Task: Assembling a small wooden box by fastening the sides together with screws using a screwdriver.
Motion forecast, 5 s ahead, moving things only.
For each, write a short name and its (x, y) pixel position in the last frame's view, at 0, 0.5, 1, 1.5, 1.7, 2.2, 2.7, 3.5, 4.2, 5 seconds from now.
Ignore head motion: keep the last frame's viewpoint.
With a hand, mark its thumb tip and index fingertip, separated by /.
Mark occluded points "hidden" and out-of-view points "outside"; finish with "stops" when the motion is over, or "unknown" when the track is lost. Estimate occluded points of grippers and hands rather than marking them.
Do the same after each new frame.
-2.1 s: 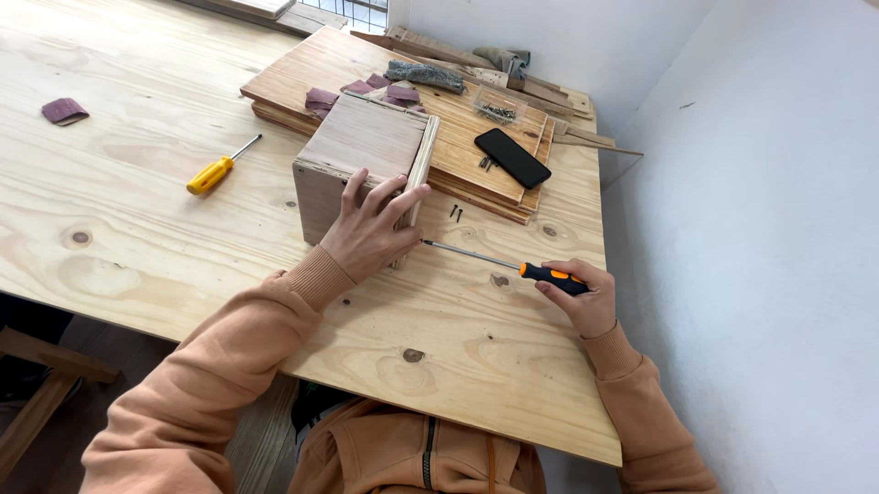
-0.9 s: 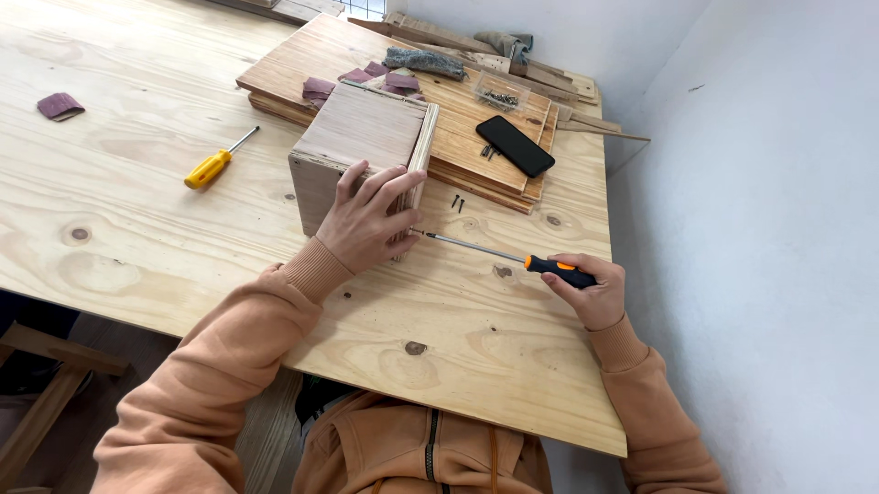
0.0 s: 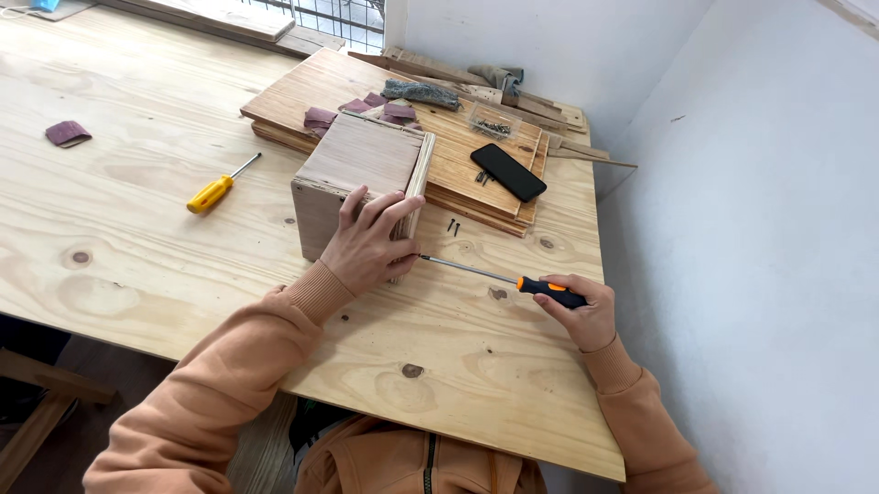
left hand: (418, 254)/(410, 248) (419, 255)/(413, 248) (415, 257)/(409, 244) (428, 254)/(415, 244) (428, 256)/(418, 247) (427, 253)/(413, 246) (414, 265)/(417, 194) (398, 266)/(412, 186) stops
right hand: (537, 295)/(543, 278) (538, 297)/(542, 280) (535, 287)/(543, 273) (533, 288)/(539, 273) (532, 290)/(539, 275) (530, 284)/(533, 269) (537, 289)/(536, 269) (561, 268)/(556, 264) (560, 275)/(563, 261) (548, 284)/(548, 279)

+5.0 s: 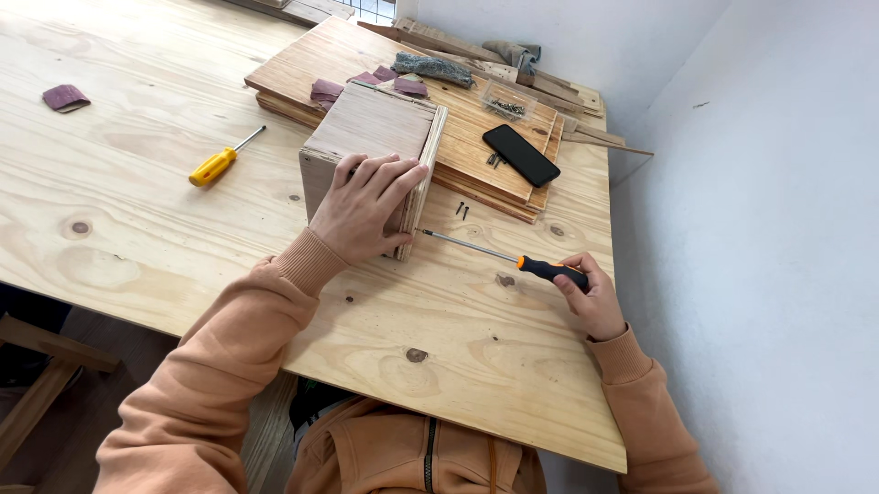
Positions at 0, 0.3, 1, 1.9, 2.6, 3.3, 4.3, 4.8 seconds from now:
left hand: (405, 246)/(425, 165) (405, 246)/(425, 165) (407, 245)/(423, 164) (405, 245)/(423, 165) (409, 244)/(424, 168) (407, 240)/(427, 175) (411, 235)/(386, 170) (409, 215)/(385, 174)

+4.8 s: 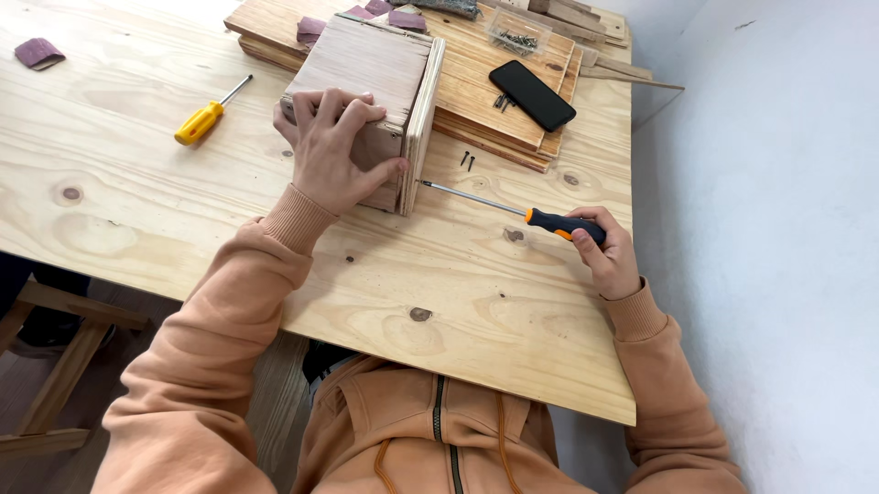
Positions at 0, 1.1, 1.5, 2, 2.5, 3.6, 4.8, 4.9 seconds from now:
small wooden box: (365, 107) (362, 105) (365, 106) (356, 130) stops
black and orange screwdriver: (529, 215) (519, 229) (514, 228) (528, 186) (528, 188) (523, 188) (519, 190) (516, 196)
left hand: (410, 165)/(381, 120) (410, 162)/(382, 116) (426, 155)/(377, 118) (361, 190)/(322, 130) (416, 149)/(447, 88) (407, 144)/(447, 88) stops
right hand: (577, 229)/(568, 218) (543, 242)/(549, 230) (530, 244)/(531, 225) (541, 192)/(536, 182) (541, 190)/(534, 185) (541, 190)/(529, 186) (525, 204)/(523, 182) (534, 199)/(520, 196)

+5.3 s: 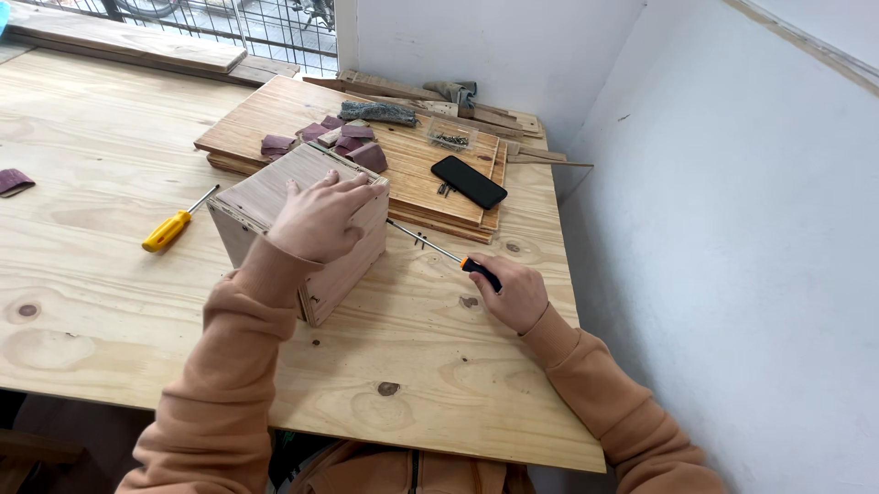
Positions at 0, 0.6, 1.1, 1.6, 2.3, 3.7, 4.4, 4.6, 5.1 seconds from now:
small wooden box: (302, 225) (319, 217) (320, 218) (318, 218) (318, 217) (317, 213) (317, 212) (317, 214) (325, 215)
black and orange screwdriver: (464, 262) (463, 300) (473, 293) (471, 292) (470, 295) (472, 297) (474, 290) (470, 299) (395, 298)
left hand: (359, 234)/(383, 188) (373, 263)/(335, 205) (369, 266)/(341, 215) (371, 266)/(340, 215) (373, 265)/(342, 214) (358, 267)/(282, 210) (361, 264)/(284, 212) (362, 264)/(283, 212) (324, 221)/(291, 217)
right hand: (472, 273)/(467, 255) (482, 303)/(473, 290) (488, 295)/(483, 285) (488, 294)/(482, 285) (482, 305)/(477, 287) (490, 306)/(490, 296) (490, 297)/(489, 285) (486, 305)/(489, 294) (397, 285)/(395, 229)

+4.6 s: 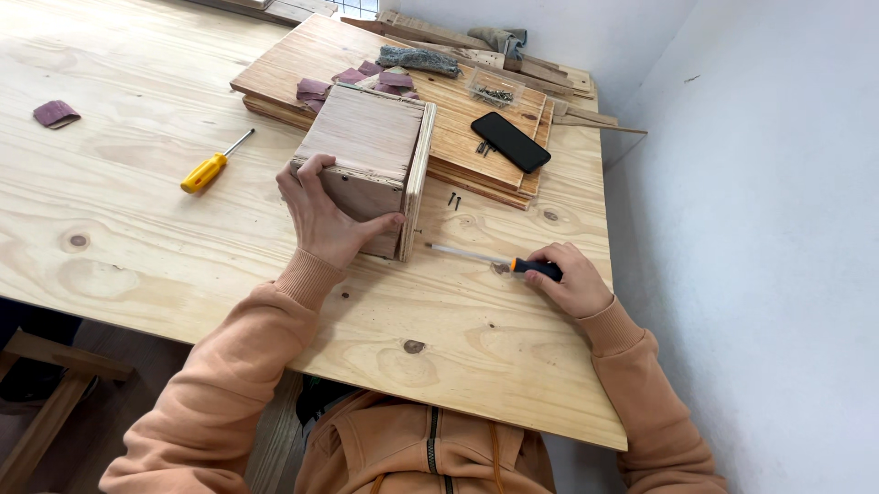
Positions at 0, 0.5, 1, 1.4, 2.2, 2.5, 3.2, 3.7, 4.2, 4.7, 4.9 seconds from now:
small wooden box: (363, 165) (368, 167) (369, 172) (370, 161) (379, 181) (373, 179) (384, 183) (384, 185) (380, 183) stops
black and orange screwdriver: (511, 265) (443, 259) (443, 259) (443, 259) (443, 259) (443, 259) (443, 259) (443, 259) (443, 259) (538, 274) (540, 267)
left hand: (405, 220)/(329, 161) (368, 173)/(335, 167) (370, 171)/(345, 179) (379, 176)/(356, 177) (380, 181)/(356, 178) (373, 183)/(349, 188) (380, 182)/(362, 183) (377, 185)/(357, 194) (382, 185)/(362, 187) (454, 238)/(435, 181) (457, 230)/(444, 178)
right hand: (525, 272)/(530, 261) (441, 246)/(444, 186) (414, 249)/(385, 150) (402, 214)/(375, 122) (553, 192)/(535, 81) (519, 197)/(503, 97) (433, 208)/(422, 152) (422, 234)/(416, 186) (418, 227)/(418, 177) (549, 289)/(551, 265) (549, 275)/(553, 264)

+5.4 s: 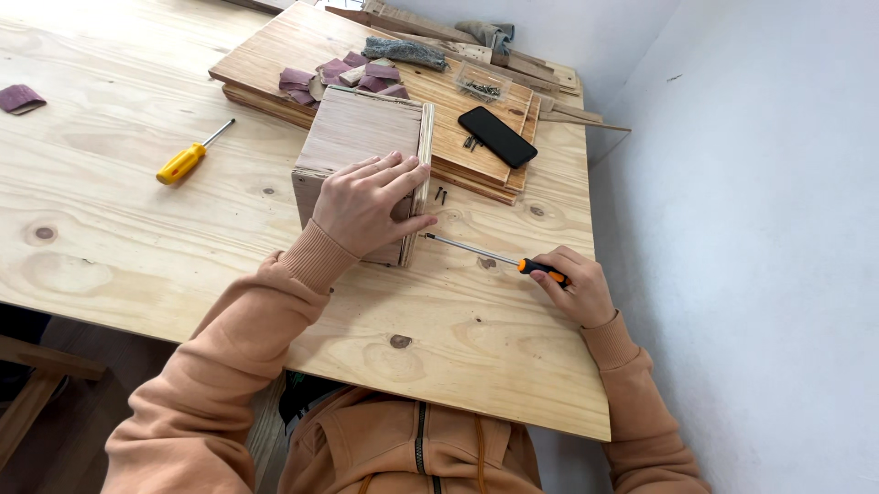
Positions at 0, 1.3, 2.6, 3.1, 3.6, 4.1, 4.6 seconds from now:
black and orange screwdriver: (521, 265) (522, 256) (496, 255) (497, 257) (497, 253) (494, 261) (495, 253)
left hand: (435, 218)/(429, 169) (431, 217)/(425, 173) (400, 208)/(341, 163) stops

